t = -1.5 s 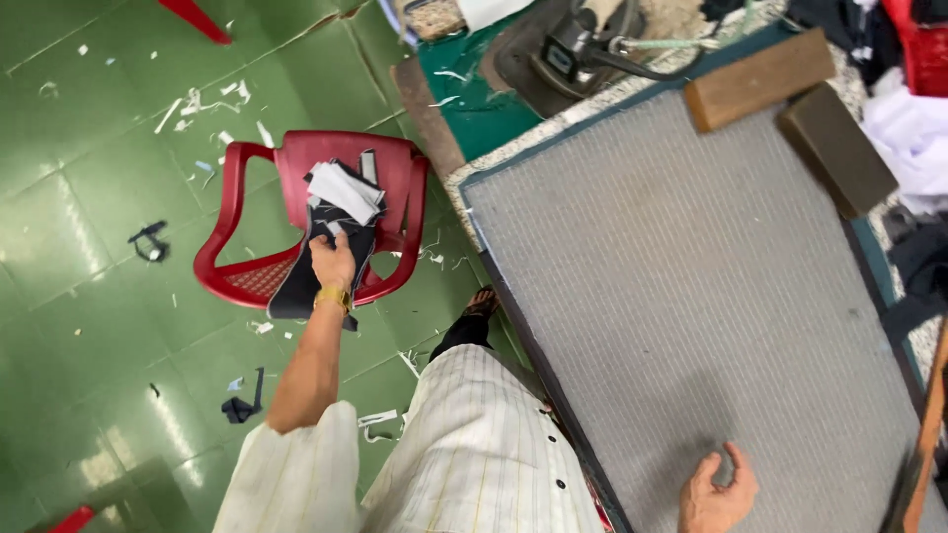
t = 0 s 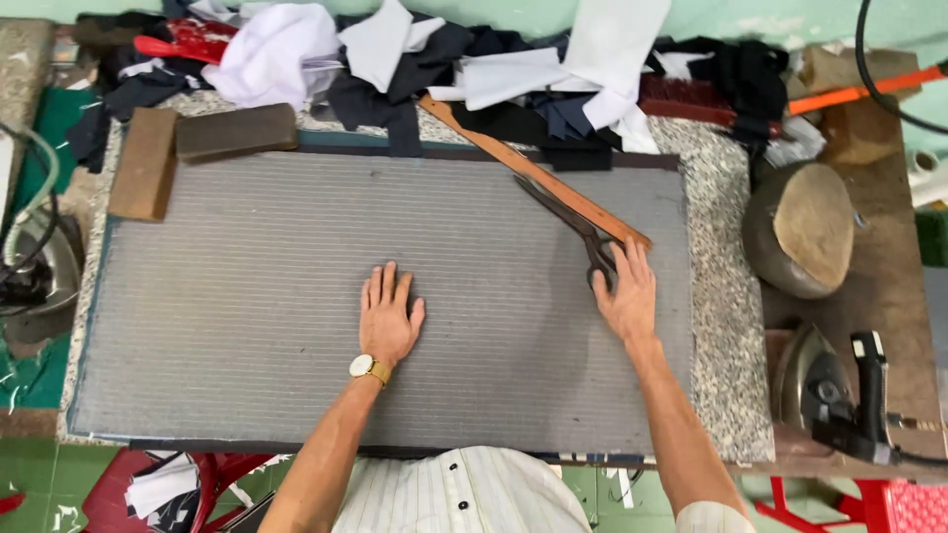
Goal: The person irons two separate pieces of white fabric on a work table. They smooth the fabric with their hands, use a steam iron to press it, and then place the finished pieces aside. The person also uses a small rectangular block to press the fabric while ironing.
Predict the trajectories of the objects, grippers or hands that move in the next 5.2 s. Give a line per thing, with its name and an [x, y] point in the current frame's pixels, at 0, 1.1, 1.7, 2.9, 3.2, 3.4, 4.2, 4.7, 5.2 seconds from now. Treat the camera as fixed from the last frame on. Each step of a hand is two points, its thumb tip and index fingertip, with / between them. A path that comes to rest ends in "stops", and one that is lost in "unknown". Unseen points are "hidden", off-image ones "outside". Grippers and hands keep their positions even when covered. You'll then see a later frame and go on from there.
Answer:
left hand: [422, 301]/[409, 275] [425, 302]/[410, 273] [414, 315]/[410, 277] [540, 364]/[543, 339] [497, 335]/[501, 311] [497, 335]/[501, 311] [496, 335]/[499, 311] [496, 334]/[498, 310] [489, 337]/[491, 310]
right hand: [596, 273]/[612, 246] [510, 326]/[524, 295] [434, 360]/[443, 325] [693, 491]/[730, 489] [737, 464]/[764, 453] [694, 434]/[712, 422] [767, 494]/[789, 486] [788, 479]/[795, 482] [598, 344]/[610, 324]

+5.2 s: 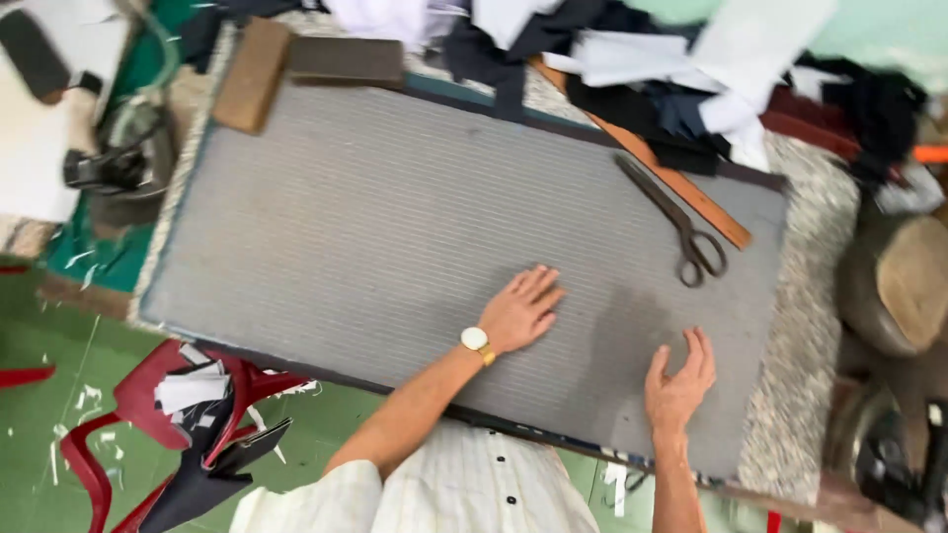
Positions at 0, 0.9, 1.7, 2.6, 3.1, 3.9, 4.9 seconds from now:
left hand: [556, 317]/[564, 291] [329, 171]/[311, 144] [506, 155]/[506, 126] [408, 266]/[396, 230] stops
right hand: [667, 349]/[687, 332] [584, 356]/[601, 342] [598, 407]/[610, 394] [512, 290]/[520, 267] [569, 344]/[615, 305] [564, 348]/[609, 310] [567, 351]/[609, 311]

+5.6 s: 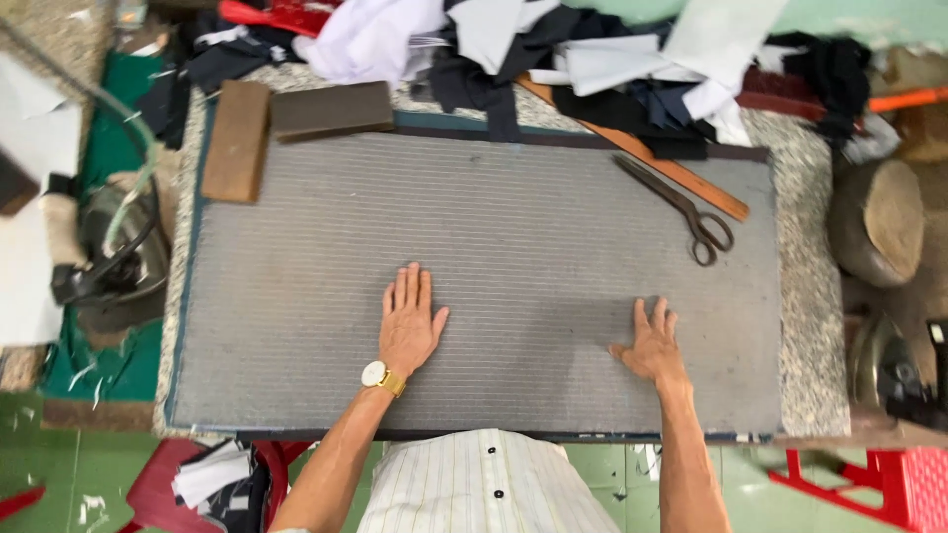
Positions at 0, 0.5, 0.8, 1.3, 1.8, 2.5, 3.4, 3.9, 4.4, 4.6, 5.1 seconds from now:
left hand: [448, 310]/[426, 275] [449, 308]/[430, 275] [450, 307]/[432, 275] [481, 310]/[459, 277] [574, 340]/[568, 306] stops
right hand: [612, 352]/[642, 305] [614, 326]/[643, 304] [614, 324]/[643, 304] [621, 327]/[650, 307] [659, 333]/[674, 313] [724, 326]/[742, 313] [685, 311]/[701, 293] [681, 233]/[688, 211] [671, 168]/[671, 149] [660, 164]/[666, 143] [610, 332]/[618, 301]

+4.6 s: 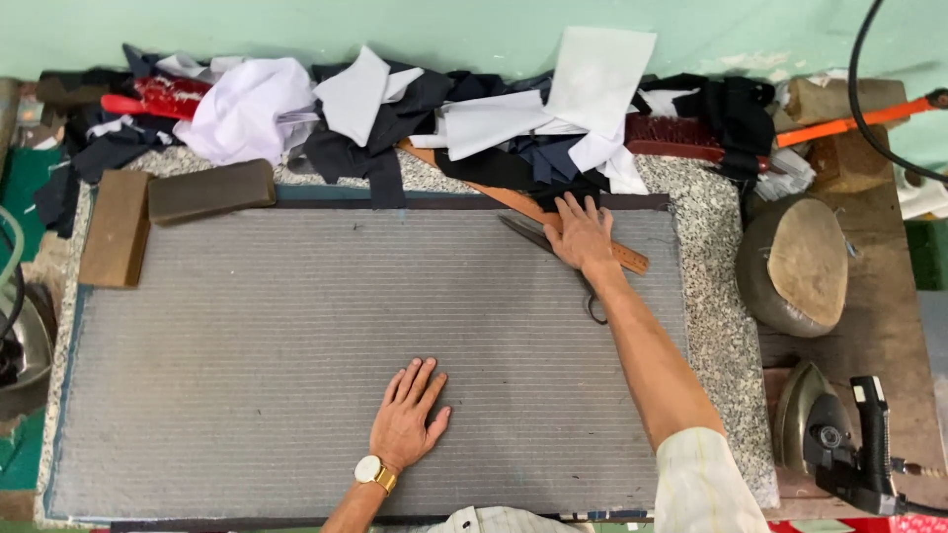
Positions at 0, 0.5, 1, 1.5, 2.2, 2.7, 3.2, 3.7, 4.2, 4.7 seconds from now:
large tailor's scissors: [570, 259] [570, 259] [570, 259] [570, 259] [570, 259] [570, 259] [570, 259] [577, 269] [578, 286] [574, 281]
left hand: [450, 408]/[445, 374] [447, 413]/[443, 379] [336, 395]/[336, 370] [229, 382]/[220, 354] [240, 377]/[227, 349] [338, 385]/[312, 363] [353, 396]/[313, 360] [353, 397]/[314, 360] [359, 396]/[318, 358] [360, 403]/[318, 365]
right hand: [547, 222]/[557, 198] [486, 409]/[496, 375] [490, 402]/[498, 377] [487, 395]/[494, 372] [490, 401]/[501, 376] [508, 400]/[506, 383] [585, 320]/[593, 294] [581, 317]/[591, 293] [565, 341]/[582, 319] [565, 341]/[578, 321]

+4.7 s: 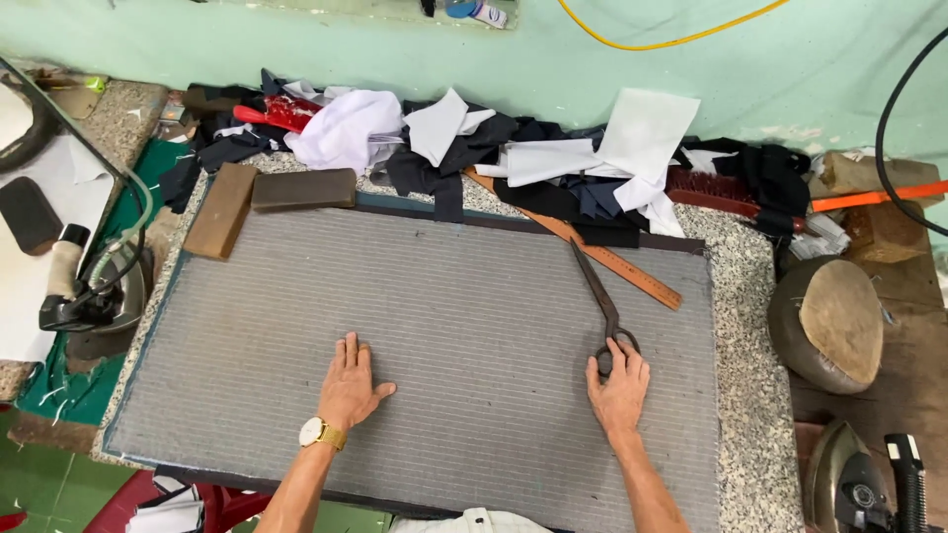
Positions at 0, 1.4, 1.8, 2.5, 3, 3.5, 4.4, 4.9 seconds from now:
white fabric strip: [637, 192] [637, 192] [637, 192] [637, 192] [637, 192] [638, 195] [715, 124] [750, 184]
right hand: [593, 360]/[607, 341] [592, 359]/[608, 341] [593, 359]/[607, 341] [599, 331]/[606, 323] [635, 236]/[651, 224] [649, 225]/[662, 215] [760, 127]/[756, 111] [810, 178]/[794, 168]

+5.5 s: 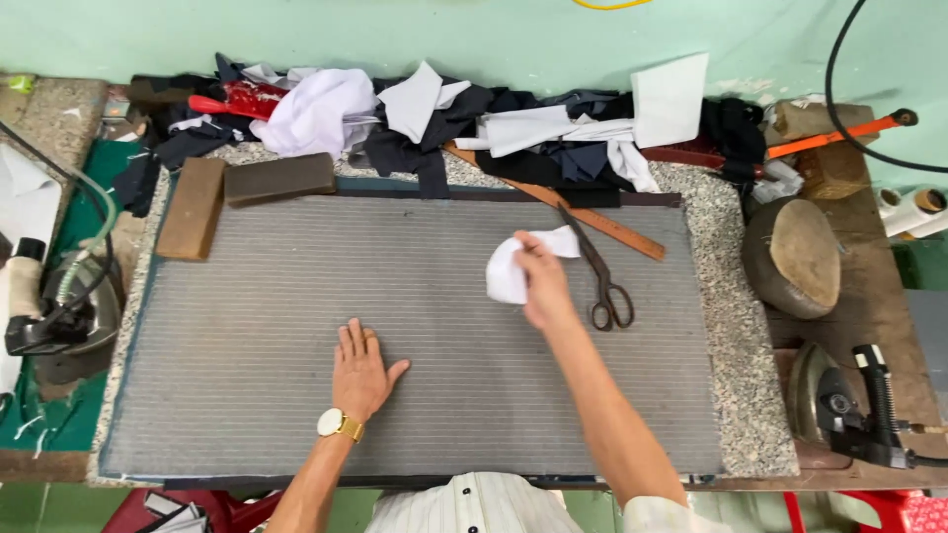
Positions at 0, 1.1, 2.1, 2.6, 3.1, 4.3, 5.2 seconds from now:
white fabric strip: [518, 261] [452, 339] [460, 365] stops
steam iron with black handle: [841, 403] [841, 403] [841, 403] [841, 403] [841, 403] [841, 403] [867, 438]
left hand: [410, 364]/[368, 332] [387, 355]/[380, 340] [372, 397]/[376, 381] [429, 386]/[425, 347] [430, 389]/[428, 348] [460, 387]/[450, 345] [458, 381]/[450, 345]
right hand: [518, 256]/[518, 239] [505, 369]/[507, 359] [568, 357]/[575, 344] [509, 371]/[528, 342] [571, 331]/[596, 305] [832, 409]/[882, 372] [857, 399]/[877, 408]

